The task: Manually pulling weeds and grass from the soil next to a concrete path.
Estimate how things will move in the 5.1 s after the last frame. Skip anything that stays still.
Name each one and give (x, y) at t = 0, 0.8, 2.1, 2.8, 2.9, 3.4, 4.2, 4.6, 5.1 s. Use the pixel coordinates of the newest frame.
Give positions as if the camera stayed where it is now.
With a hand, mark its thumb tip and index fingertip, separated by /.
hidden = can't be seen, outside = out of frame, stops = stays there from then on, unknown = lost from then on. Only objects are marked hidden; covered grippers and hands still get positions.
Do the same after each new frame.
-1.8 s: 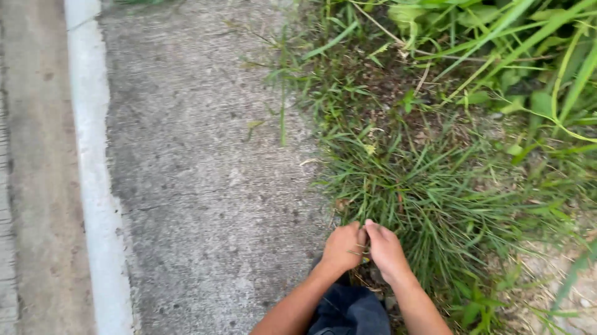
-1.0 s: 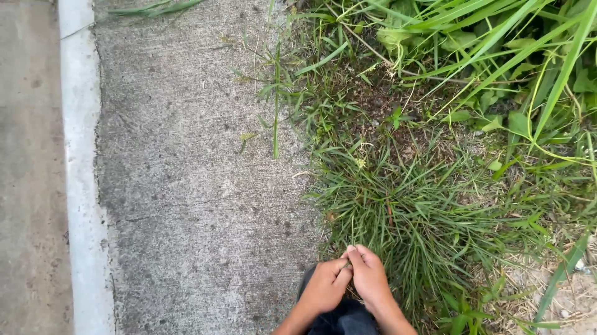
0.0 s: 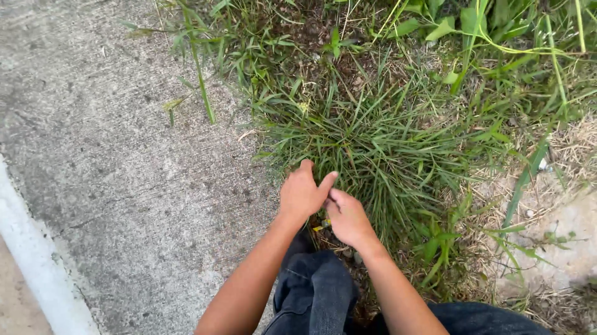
thin grass strands: hidden (337, 197) (336, 203) (464, 93) hidden hidden hidden hidden hidden
left hand: (334, 175)/(313, 172) (322, 199)/(308, 199) (337, 207)/(339, 225) (289, 170)/(280, 129) (279, 163)/(266, 127) (340, 198)/(338, 201) (296, 174)/(278, 156) (313, 173)/(307, 183) (334, 217)/(329, 232)
right hand: (329, 201)/(323, 198) (329, 185)/(324, 199) (339, 193)/(334, 195) (423, 132)/(431, 105) (451, 130)/(483, 101) (337, 178)/(335, 184) (353, 163)/(344, 168) (321, 199)/(316, 206) (331, 195)/(315, 201)

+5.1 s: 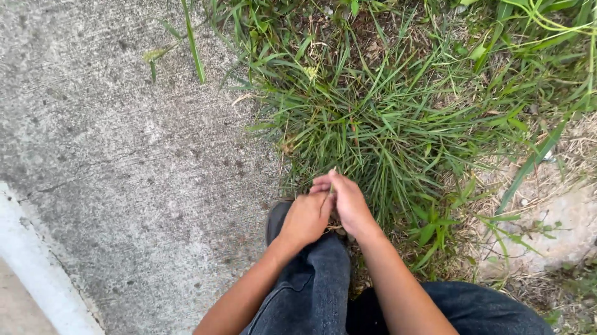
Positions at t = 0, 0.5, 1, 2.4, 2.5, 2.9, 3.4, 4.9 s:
few green grass blades: hidden hidden hidden (379, 170) (392, 173) (373, 181) (410, 211) hidden
left hand: (331, 198)/(324, 212) (301, 130)/(293, 105) (320, 172)/(308, 165) (334, 205)/(324, 210) stops
right hand: (330, 175)/(312, 180) (435, 96)/(426, 84) (325, 167)/(334, 163) (386, 185)/(377, 199) (398, 184)/(388, 196) (369, 189)/(369, 191) (420, 223)/(425, 240) (387, 186)/(388, 193)

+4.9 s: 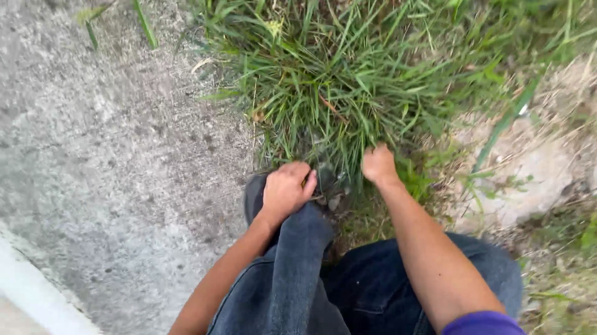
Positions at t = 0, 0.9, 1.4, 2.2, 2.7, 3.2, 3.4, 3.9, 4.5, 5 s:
left hand: (314, 172)/(305, 178) (312, 172)/(303, 177) (320, 173)/(324, 162) (332, 189)/(336, 182) (334, 192)/(336, 193) (326, 186)/(330, 186) (334, 203)/(338, 205) (331, 212)/(327, 215) (308, 186)/(297, 196) (304, 183)/(293, 195)
right hand: (366, 149)/(368, 155) (379, 155)/(382, 158) (367, 197)/(341, 171) (346, 223)/(330, 215) (337, 230)/(328, 225) (340, 222)/(327, 215) (340, 221)/(332, 217) (342, 225)/(335, 225) (371, 163)/(385, 162) (375, 136)/(372, 161)

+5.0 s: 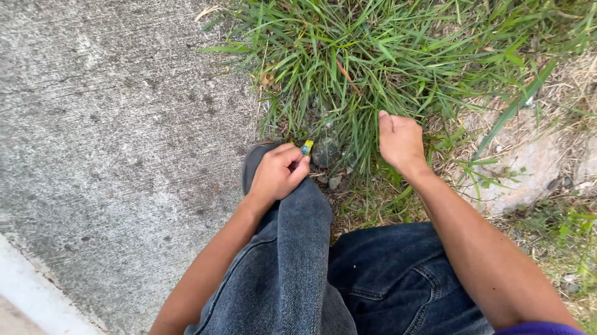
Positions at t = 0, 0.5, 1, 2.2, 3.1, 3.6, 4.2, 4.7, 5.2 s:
handful of grass blades: hidden hidden hidden hidden hidden (378, 117) (375, 96) hidden hidden
right hand: (384, 118)/(378, 144) (376, 132)/(364, 147) (390, 134)/(380, 149) (373, 146)/(370, 154) (361, 153)/(375, 159) (390, 131)/(376, 143) (392, 116)/(388, 150) (458, 96)/(465, 88) (389, 119)/(394, 136)

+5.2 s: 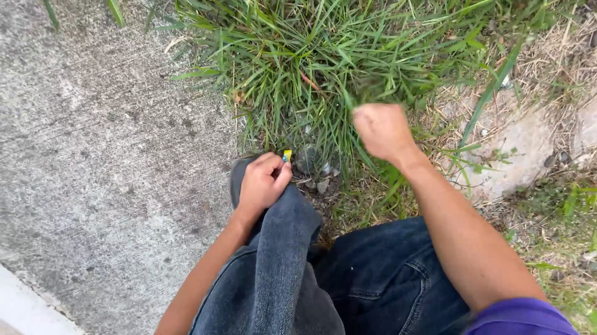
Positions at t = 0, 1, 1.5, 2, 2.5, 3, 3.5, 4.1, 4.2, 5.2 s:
leafy green weed sprig: hidden (398, 161) (398, 161) (399, 160) (394, 164) (396, 168) (346, 164) hidden hidden hidden
left hand: (288, 165)/(277, 179) (286, 165)/(276, 179) (286, 166)/(276, 180) (287, 165)/(276, 179) (285, 167)/(275, 181) (288, 166)/(277, 180) (290, 165)/(283, 175) (292, 162)/(295, 162) (293, 162)/(295, 162) (354, 175)/(350, 176)
right hand: (361, 118)/(369, 134) (426, 122)/(423, 134) (408, 144)/(414, 153) (400, 142)/(396, 147) (453, 106)/(441, 106) (398, 157)/(409, 165) (353, 140)/(358, 160) (513, 75)/(514, 80) (493, 105)/(486, 108) (408, 170)/(406, 185)

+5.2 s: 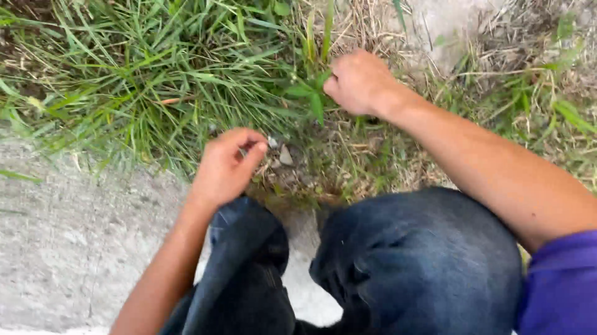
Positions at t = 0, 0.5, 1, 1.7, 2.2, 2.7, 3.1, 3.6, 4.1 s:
small weed clump with roots: hidden hidden hidden hidden hidden (425, 173) (456, 120) (457, 116) hidden
right hand: (335, 80)/(344, 98) (253, 30)/(300, 70) (356, 84)/(365, 109) (430, 154)/(431, 146) (422, 108)/(425, 115) (419, 175)/(410, 167) (386, 149)/(389, 145) (369, 156)/(367, 168) unknown

